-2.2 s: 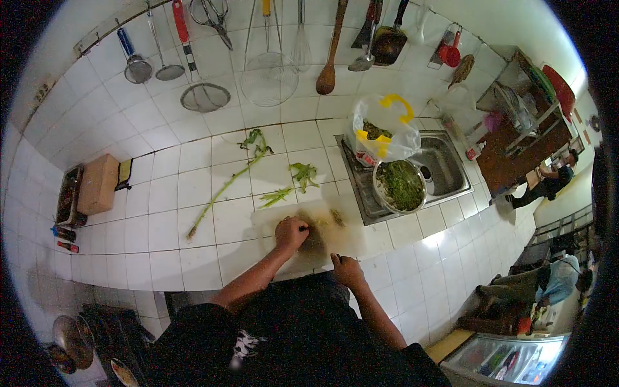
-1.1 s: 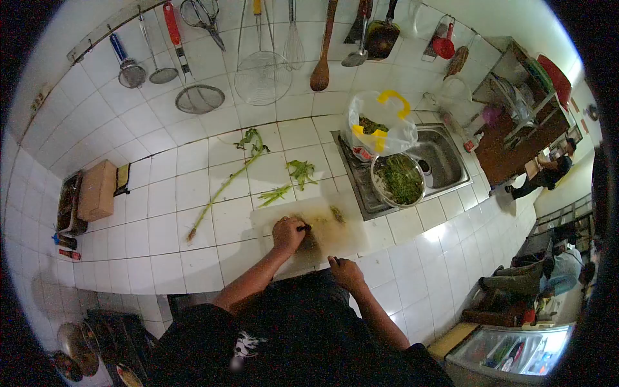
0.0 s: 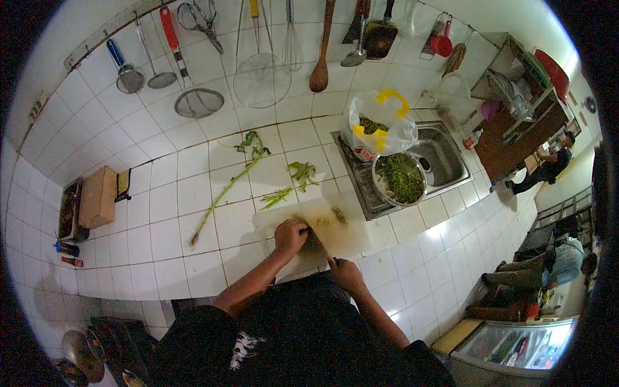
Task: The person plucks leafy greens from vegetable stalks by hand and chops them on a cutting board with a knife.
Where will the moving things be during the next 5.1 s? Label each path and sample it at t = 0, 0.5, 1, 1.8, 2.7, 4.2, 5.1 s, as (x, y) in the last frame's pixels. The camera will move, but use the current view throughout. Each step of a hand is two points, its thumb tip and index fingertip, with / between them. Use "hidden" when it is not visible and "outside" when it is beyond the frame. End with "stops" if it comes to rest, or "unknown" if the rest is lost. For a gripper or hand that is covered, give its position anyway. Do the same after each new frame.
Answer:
kitchen knife: (324, 248) (324, 248) (324, 247) (329, 244) (344, 241) (356, 235) (349, 229)
left hand: (305, 232)/(304, 227) (306, 230)/(306, 225) (306, 231)/(305, 226) (307, 231)/(304, 227) (311, 239)/(306, 235) (285, 193)/(285, 187) (290, 193)/(287, 189)
right hand: (330, 258)/(337, 267) (331, 259)/(338, 271) (331, 257)/(337, 268) (335, 255)/(341, 266) (352, 251)/(354, 264) (363, 250)/(366, 263) (358, 244)/(362, 255)

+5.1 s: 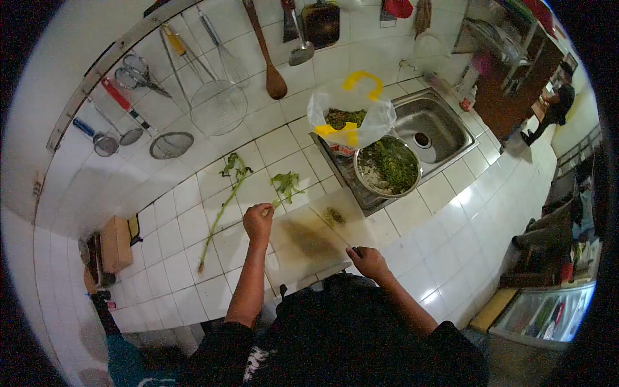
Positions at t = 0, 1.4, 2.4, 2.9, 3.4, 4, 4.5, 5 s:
kitchen knife: (338, 235) (336, 248) (332, 248) stops
short green stalk piece: (272, 208) (317, 230) (314, 232) (313, 230) (311, 230) (310, 233) stops
left hand: (272, 209)/(269, 206) (315, 233)/(313, 229) (311, 236)/(310, 231) (310, 234)/(309, 228) (309, 232)/(308, 227) (308, 238)/(307, 230) stops
right hand: (348, 250)/(358, 259) (345, 261)/(355, 271) (342, 259)/(353, 272) (342, 258)/(352, 269) (341, 257)/(349, 268) (339, 258)/(349, 268) (338, 257)/(348, 264) (339, 256)/(348, 262)

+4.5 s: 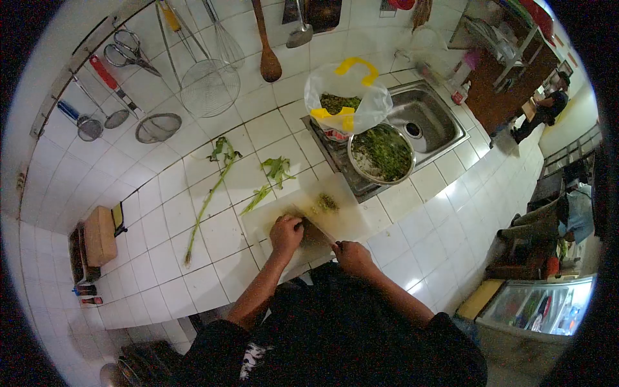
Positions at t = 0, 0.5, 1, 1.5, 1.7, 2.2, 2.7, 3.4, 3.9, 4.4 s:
kitchen knife: (323, 234) (323, 232) (320, 233) (319, 231) (320, 236) (318, 237) (313, 230) stops
right hand: (333, 245)/(342, 252) (333, 243)/(341, 249) (332, 246)/(342, 255) (328, 241)/(339, 250) (332, 247)/(342, 257) (329, 250)/(340, 261) (322, 240)/(332, 251) stops

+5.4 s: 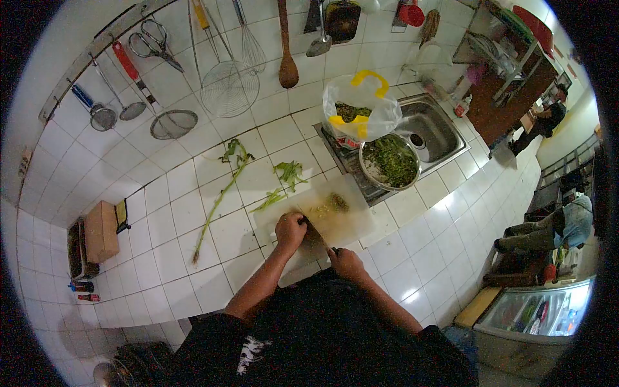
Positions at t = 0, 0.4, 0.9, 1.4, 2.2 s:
kitchen knife: (320, 238) (323, 233) (322, 234) (335, 228) (336, 234)
left hand: (303, 224)/(300, 218) (307, 220)/(304, 214) (296, 229)/(294, 218) (299, 231)/(296, 220) (270, 197)/(267, 195)
right hand: (327, 249)/(335, 259) (333, 243)/(341, 253) (331, 246)/(338, 256) (342, 240)/(351, 250) (343, 247)/(349, 258)

